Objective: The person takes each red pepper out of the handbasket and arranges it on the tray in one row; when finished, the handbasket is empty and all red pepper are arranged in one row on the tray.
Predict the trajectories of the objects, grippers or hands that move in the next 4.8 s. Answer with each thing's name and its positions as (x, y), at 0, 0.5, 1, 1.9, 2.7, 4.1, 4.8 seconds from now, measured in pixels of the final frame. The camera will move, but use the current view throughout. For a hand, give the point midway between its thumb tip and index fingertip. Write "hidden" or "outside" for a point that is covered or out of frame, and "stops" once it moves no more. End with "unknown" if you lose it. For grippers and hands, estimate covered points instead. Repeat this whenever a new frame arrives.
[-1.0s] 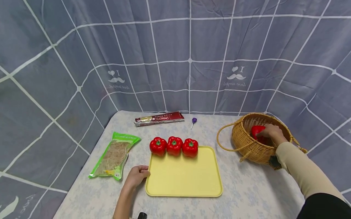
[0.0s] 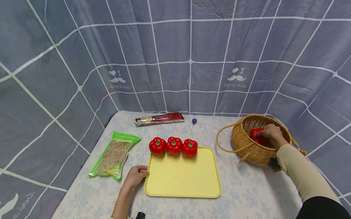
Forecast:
red bell pepper: (259, 136) (258, 136) (259, 135) (260, 126) (249, 120) (204, 142) (202, 146)
right hand: (260, 135) (258, 137) (258, 134) (264, 123) (255, 118) (208, 142) (206, 146)

